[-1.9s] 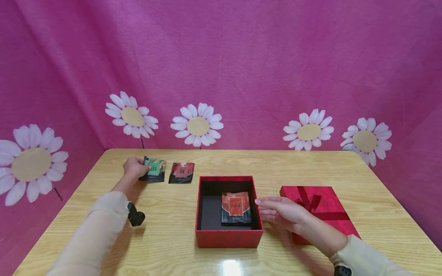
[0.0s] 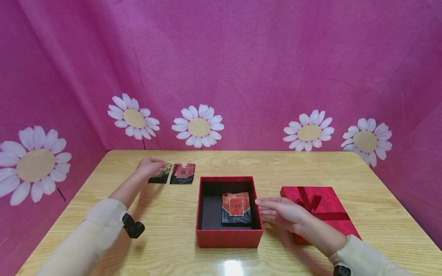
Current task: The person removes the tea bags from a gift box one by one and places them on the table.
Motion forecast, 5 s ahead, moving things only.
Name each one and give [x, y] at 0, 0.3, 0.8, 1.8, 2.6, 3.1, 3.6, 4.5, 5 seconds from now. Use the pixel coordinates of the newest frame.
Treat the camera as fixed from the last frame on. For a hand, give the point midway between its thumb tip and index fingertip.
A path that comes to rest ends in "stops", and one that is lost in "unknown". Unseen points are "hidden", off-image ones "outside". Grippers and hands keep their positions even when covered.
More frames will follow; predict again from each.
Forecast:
orange-red tea bag: [236, 209] [236, 209] [236, 209] [236, 209] [237, 208] [238, 204] [242, 200] [242, 202] [239, 200]
left hand: [170, 162] [178, 161] [194, 161] [227, 179] [230, 193] [231, 187] [243, 187] [244, 194] [237, 190]

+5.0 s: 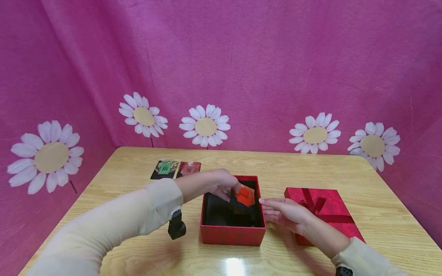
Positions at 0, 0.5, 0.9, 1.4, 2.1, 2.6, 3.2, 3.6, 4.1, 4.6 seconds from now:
orange-red tea bag: [243, 199] [238, 191] [231, 176] [213, 166] [186, 170] [184, 187] [184, 196] stops
left hand: [242, 189] [235, 183] [227, 172] [211, 162] [186, 168] [182, 182] [184, 192] [183, 192] [180, 190] [178, 187]

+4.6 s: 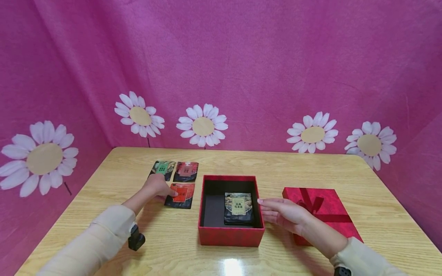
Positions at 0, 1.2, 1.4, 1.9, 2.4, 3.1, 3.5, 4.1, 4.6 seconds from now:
cream-label tea bag: [238, 207] [238, 207] [238, 207] [238, 207] [238, 206] [242, 203] [247, 201] [251, 202] [245, 204]
left hand: [175, 188] [218, 170] [228, 175] [236, 187] [231, 190] [239, 189] [248, 190] [254, 192] [248, 195]

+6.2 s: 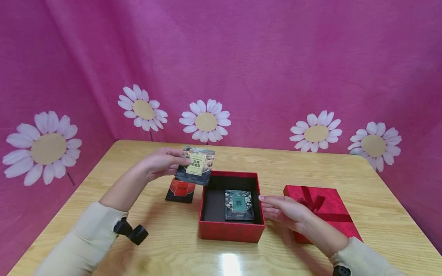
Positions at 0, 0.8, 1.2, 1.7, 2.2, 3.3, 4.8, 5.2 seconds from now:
cream-label tea bag: [195, 166] [160, 170] [155, 178] [154, 184] stops
left hand: [195, 158] [161, 167] [155, 174] [154, 181] [152, 184] [174, 164] [235, 177] [234, 180]

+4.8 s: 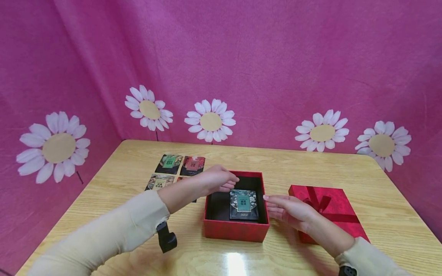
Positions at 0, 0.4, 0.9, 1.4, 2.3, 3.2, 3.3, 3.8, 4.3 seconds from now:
teal-label tea bag: [244, 204] [244, 204] [245, 203] [249, 199] [252, 205] [243, 191] [242, 188] [223, 171] [196, 167]
left hand: [240, 176] [239, 179] [240, 187] [248, 185] [256, 197] [246, 182] [245, 180] [226, 165] [197, 161]

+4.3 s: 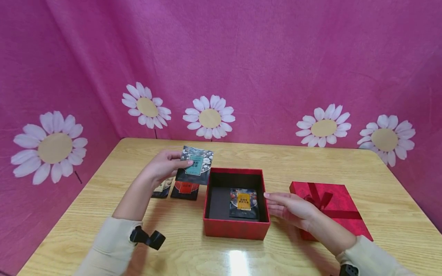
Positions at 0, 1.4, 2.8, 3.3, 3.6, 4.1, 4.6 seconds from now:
teal-label tea bag: [195, 166] [178, 215] [181, 219] [181, 219] [181, 219] [181, 219] hidden
left hand: [196, 159] [176, 211] [205, 170] [228, 166] [239, 175] [242, 184] [243, 187]

